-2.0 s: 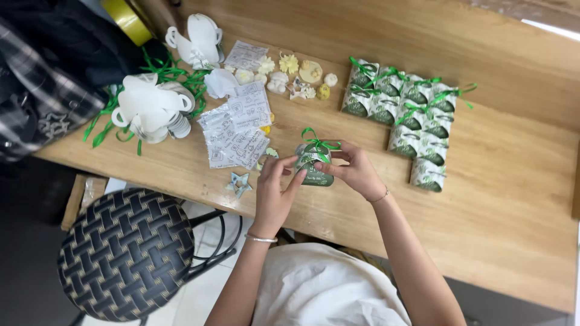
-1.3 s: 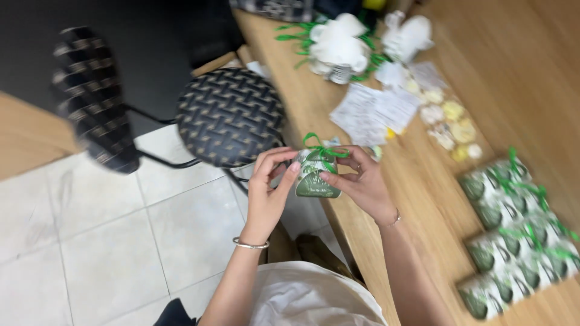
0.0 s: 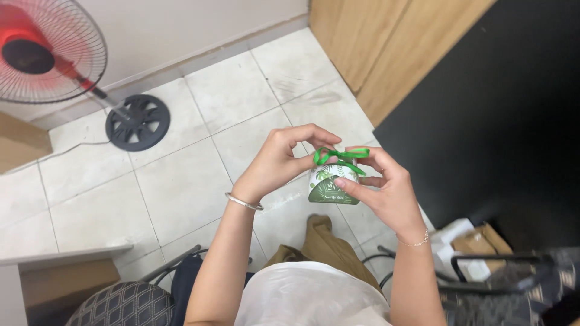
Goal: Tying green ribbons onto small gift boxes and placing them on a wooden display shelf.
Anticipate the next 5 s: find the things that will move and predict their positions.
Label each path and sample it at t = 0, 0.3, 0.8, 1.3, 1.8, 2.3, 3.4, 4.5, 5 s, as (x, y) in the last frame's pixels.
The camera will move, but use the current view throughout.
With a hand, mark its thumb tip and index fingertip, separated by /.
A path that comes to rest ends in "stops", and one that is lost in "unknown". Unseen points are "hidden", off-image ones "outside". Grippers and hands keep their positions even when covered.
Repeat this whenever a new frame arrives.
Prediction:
leaf-print gift box with green bow: (333, 181) (304, 110) (227, 48) (52, 55) outside outside outside outside outside
left hand: (328, 161)/(337, 142) (290, 90)/(289, 85) (207, 32)/(211, 46) (45, 42)/(16, 47) outside outside outside outside outside
right hand: (337, 182)/(345, 154) (305, 109)/(309, 87) (224, 60)/(217, 33) (54, 57)/(39, 34) outside outside outside outside outside

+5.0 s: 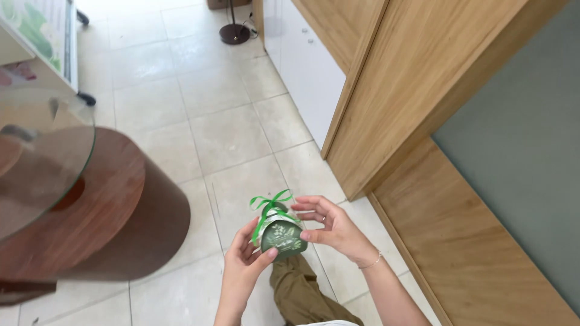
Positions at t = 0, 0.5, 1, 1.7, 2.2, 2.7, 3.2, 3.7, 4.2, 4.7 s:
leaf-print gift box with green bow: (281, 233) (261, 104) (281, 45) outside outside outside outside outside outside hidden
left hand: (275, 250)/(260, 218) (254, 115)/(246, 97) (272, 51)/(275, 43) outside outside outside outside outside outside (348, 2)/(357, 5)
right hand: (301, 236)/(295, 201) (275, 78)/(272, 68) (284, 5)/outside outside outside outside outside outside outside (331, 29)/(338, 25)

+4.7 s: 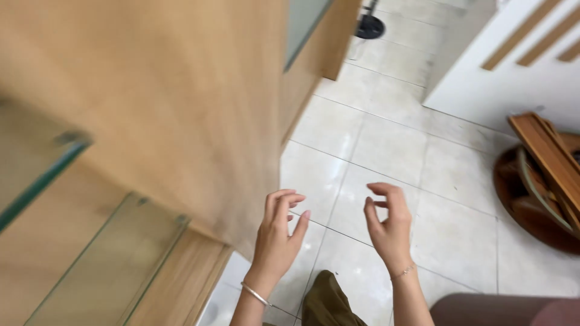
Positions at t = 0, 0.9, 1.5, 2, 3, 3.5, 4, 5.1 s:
left hand: (308, 213)/(302, 199) (410, 110)/(406, 104) (419, 35)/(416, 32) outside outside outside outside outside
right hand: (370, 197)/(373, 184) (427, 130)/(427, 125) (432, 46)/(433, 46) outside outside outside outside outside

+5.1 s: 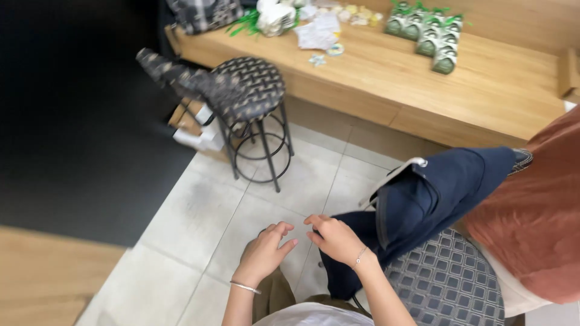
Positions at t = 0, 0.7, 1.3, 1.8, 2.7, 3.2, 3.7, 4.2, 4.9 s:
small leaf-print gift box: (444, 62) (444, 62) (444, 62) (442, 62) (377, 52) stops
green satin ribbon: hidden hidden hidden hidden hidden hidden hidden outside (372, 37)
left hand: (295, 241)/(289, 231) (325, 105)/(325, 102) (380, 47)/(379, 45) (363, 58)/(358, 58) (349, 53)/(345, 51) (339, 42)/(335, 42) (295, 36)/(294, 37) (300, 3)/(300, 7) (390, 29)/(386, 30)
right hand: (309, 234)/(308, 223) (342, 110)/(347, 106) (429, 48)/(430, 46) (449, 60)/(450, 54) (387, 43)/(384, 40) (379, 40)/(380, 32) (377, 50)/(375, 46) (366, 42)/(364, 40) (397, 35)/(393, 35)

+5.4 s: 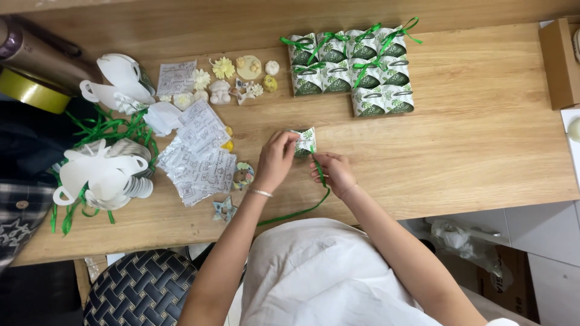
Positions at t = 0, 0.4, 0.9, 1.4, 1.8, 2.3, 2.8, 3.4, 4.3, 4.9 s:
small leaf-print gift box: (304, 142) (304, 141) (301, 140) (317, 173) stops
green satin ribbon: (324, 195) (321, 188) (319, 190) (299, 147) (302, 157) (313, 159) (323, 154) (318, 160) (332, 157) (325, 170)
left hand: (295, 142)/(296, 139) (300, 143)/(304, 138) (298, 142)/(295, 141) (259, 114)/(259, 118) (282, 124)/(287, 126) (297, 144)/(298, 139) (308, 137)/(307, 136) (324, 147)/(319, 139) (327, 161)/(324, 157) (324, 165)/(318, 163)
right hand: (318, 155)/(312, 155) (306, 152)/(303, 156) (304, 151)/(304, 157) (316, 165)/(315, 175) (324, 165)/(320, 169) (337, 155)/(321, 153) (347, 151)/(329, 143) (319, 164)/(318, 159) (332, 159)/(332, 156) (327, 170)/(326, 166)

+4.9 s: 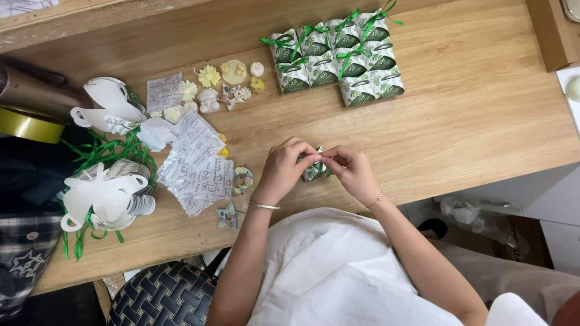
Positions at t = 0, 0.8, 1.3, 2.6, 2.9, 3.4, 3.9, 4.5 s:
small leaf-print gift box: (315, 167) (315, 167) (315, 167) (319, 163) (320, 159) (318, 158) (319, 156) (315, 146)
green satin ribbon: (321, 161) (322, 155) (313, 162) (321, 165) (319, 163) (318, 162) (321, 158) (320, 149)
left hand: (318, 157)/(313, 156) (318, 150)/(316, 150) (263, 133)/(268, 138) (319, 169)/(318, 161) (315, 164)/(313, 163) (306, 166)/(305, 164) (308, 152)/(314, 157) (314, 146)/(315, 139)
right hand: (323, 161)/(322, 157) (333, 161)/(330, 158) (351, 191)/(352, 192) (326, 169)/(326, 164) (325, 168)/(327, 165) (327, 164)/(334, 165) (334, 153)/(327, 154) (330, 142)/(326, 142)

